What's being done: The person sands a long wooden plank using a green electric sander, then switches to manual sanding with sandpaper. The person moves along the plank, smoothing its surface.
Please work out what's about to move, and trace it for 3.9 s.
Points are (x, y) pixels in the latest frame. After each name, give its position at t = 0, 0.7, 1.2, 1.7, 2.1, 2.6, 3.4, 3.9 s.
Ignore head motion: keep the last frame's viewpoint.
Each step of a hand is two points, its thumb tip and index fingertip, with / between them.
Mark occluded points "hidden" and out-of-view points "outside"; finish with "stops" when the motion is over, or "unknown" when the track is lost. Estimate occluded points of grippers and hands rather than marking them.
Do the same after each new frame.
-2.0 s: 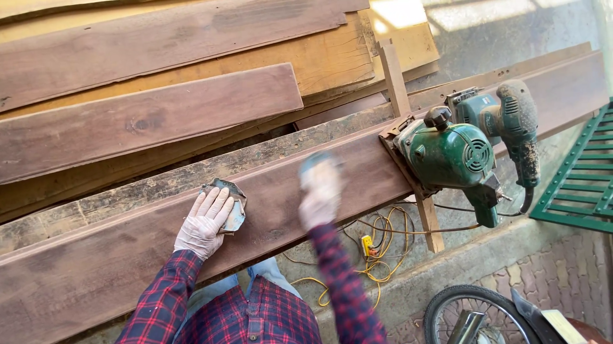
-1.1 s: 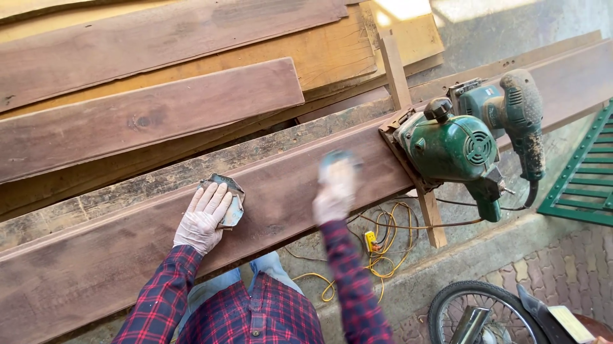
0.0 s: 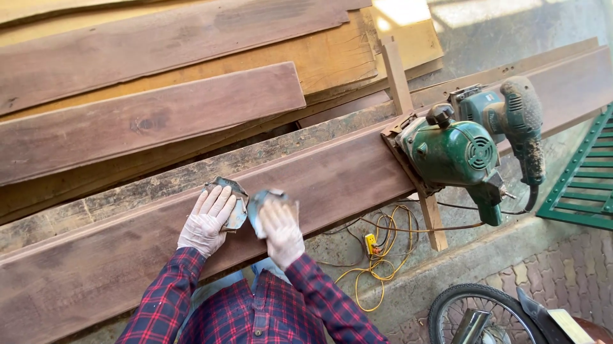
small blue folded sandpaper piece: (270, 211) (362, 162) (380, 159) (380, 162) (351, 164) (371, 146) (282, 194) (298, 175)
right hand: (286, 215)/(279, 196) (347, 176)/(344, 164) (366, 172)/(361, 162) (359, 178)/(360, 168) (337, 175)/(334, 174) (351, 162)/(349, 152) (289, 196)/(282, 182) (305, 189)/(300, 177)

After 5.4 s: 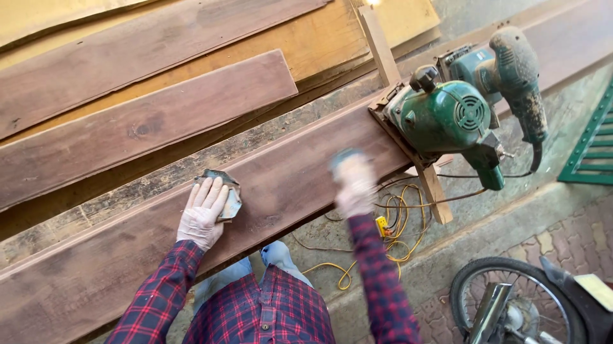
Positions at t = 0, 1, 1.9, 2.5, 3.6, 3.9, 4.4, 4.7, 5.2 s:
worn blue-grey folded sandpaper pad: (221, 194) (251, 190) (251, 190) (258, 196) (82, 261) (83, 261) (83, 261) (90, 250) (98, 247)
small blue folded sandpaper piece: (350, 164) (395, 156) (371, 163) (374, 165) (218, 184) (185, 191) (214, 180) (148, 213) (140, 221)
left hand: (225, 214)/(230, 185) (250, 212)/(259, 182) (254, 214)/(257, 183) (254, 216)/(263, 187) (90, 286)/(83, 255) (92, 285)/(83, 253) (92, 283)/(84, 252) (99, 274)/(92, 243) (110, 271)/(100, 238)
right hand: (335, 181)/(334, 175) (383, 172)/(386, 160) (360, 179)/(356, 169) (361, 176)/(366, 162) (198, 208)/(208, 199) (173, 213)/(170, 205) (216, 198)/(210, 192) (167, 220)/(160, 207) (160, 228)/(146, 211)

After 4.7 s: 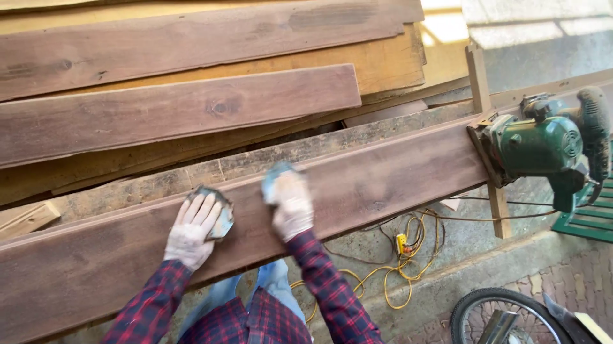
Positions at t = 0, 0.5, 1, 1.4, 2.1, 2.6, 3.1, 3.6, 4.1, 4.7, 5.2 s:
worn blue-grey folded sandpaper pad: (213, 211) (219, 209) (219, 210) (219, 211) (220, 213) (220, 211) (221, 212) (219, 210) (303, 198) (392, 166) (342, 191)
small blue folded sandpaper piece: (282, 182) (281, 187) (326, 163) (378, 151) (291, 204) (278, 208) (281, 206) (283, 205) (346, 174) (436, 170) (437, 167)
left hand: (214, 236)/(219, 204) (223, 235)/(226, 200) (225, 234)/(226, 201) (221, 237)/(225, 203) (223, 233)/(226, 202) (224, 233)/(226, 202) (223, 234)/(226, 202) (221, 234)/(225, 202) (295, 218)/(310, 192) (378, 182)/(392, 160) (333, 205)/(346, 181)
right hand: (298, 191)/(294, 177) (296, 197)/(290, 178) (323, 181)/(329, 160) (346, 166)/(339, 157) (289, 216)/(290, 201) (286, 214)/(288, 200) (289, 212)/(285, 206) (288, 214)/(287, 205) (367, 182)/(361, 172) (419, 180)/(430, 166) (419, 179)/(431, 164)

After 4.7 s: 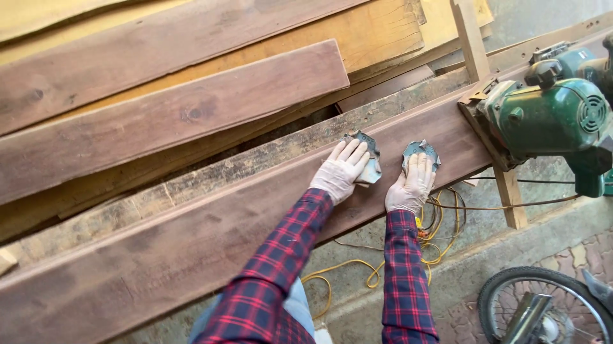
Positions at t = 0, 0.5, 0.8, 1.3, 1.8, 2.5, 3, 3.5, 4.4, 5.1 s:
worn blue-grey folded sandpaper pad: (363, 159) (305, 190) (356, 172) (332, 168) (249, 214) (241, 211) stops
small blue folded sandpaper piece: (420, 158) (421, 155) (419, 154) (419, 153) (424, 154) (401, 150) (412, 118) (357, 131) (383, 129) (295, 199)
left hand: (348, 177)/(362, 152) (298, 206)/(308, 179) (342, 184)/(356, 162) (321, 184)/(334, 159) (247, 233)/(264, 203) (234, 235)/(251, 202) stops
right hand: (402, 171)/(413, 154) (402, 169)/(414, 151) (400, 168)/(412, 151) (401, 167)/(413, 150) (401, 165)/(416, 149) (387, 164)/(393, 148) (391, 129)/(384, 120) (354, 151)/(357, 147) (362, 151)/(350, 136) (305, 206)/(306, 189)

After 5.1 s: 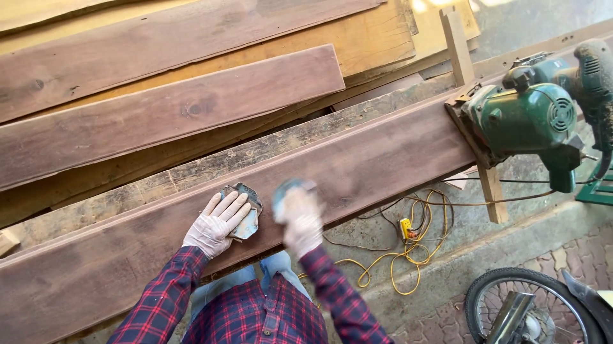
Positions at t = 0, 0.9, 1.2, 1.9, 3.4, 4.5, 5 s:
worn blue-grey folded sandpaper pad: (241, 211) (210, 216) (204, 216) (201, 216) (237, 205) (290, 228) (388, 188)
small blue folded sandpaper piece: (293, 199) (381, 207) (238, 254) (321, 225) (410, 176) (455, 139) (454, 138)
left hand: (236, 233)/(250, 204) (204, 236)/(221, 213) (199, 237)/(213, 211) (197, 240)/(209, 212) (235, 230)/(244, 200) (281, 243)/(309, 216) (372, 207)/(394, 184)
right hand: (303, 206)/(303, 189) (352, 218)/(358, 206) (247, 270)/(243, 255) (300, 236)/(305, 226) (387, 188)/(394, 176) (436, 151)/(449, 137) (437, 152)/(448, 137)

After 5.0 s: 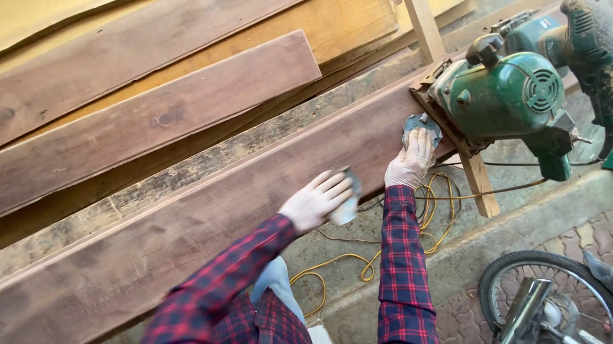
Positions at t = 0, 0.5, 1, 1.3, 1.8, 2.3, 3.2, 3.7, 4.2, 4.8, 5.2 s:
worn blue-grey folded sandpaper pad: (342, 195) (212, 245) (218, 232) (191, 235) (188, 233) (185, 231) (195, 235) (130, 261) (43, 284) (42, 276) (41, 275)
small blue folded sandpaper piece: (421, 131) (421, 128) (425, 129) (247, 203) (308, 168) (314, 127) (340, 145) (261, 187) (81, 235) (184, 207) (97, 278)
left hand: (326, 216)/(347, 190) (205, 263)/(223, 236) (209, 257)/(232, 222) (189, 258)/(196, 226) (186, 254)/(196, 221) (189, 261)/(194, 220) (196, 260)/(200, 232) (126, 278)/(131, 256) (50, 308)/(43, 277) (54, 302)/(43, 271) (52, 301)/(40, 270)
right hand: (404, 147)/(414, 130) (403, 141)/(411, 126) (406, 142)/(413, 129) (264, 218)/(261, 196) (307, 188)/(309, 168) (310, 145)/(310, 132) (328, 164)/(319, 147) (260, 203)/(244, 191) (91, 254)/(68, 246) (183, 223)/(172, 209) (113, 295)/(99, 273)

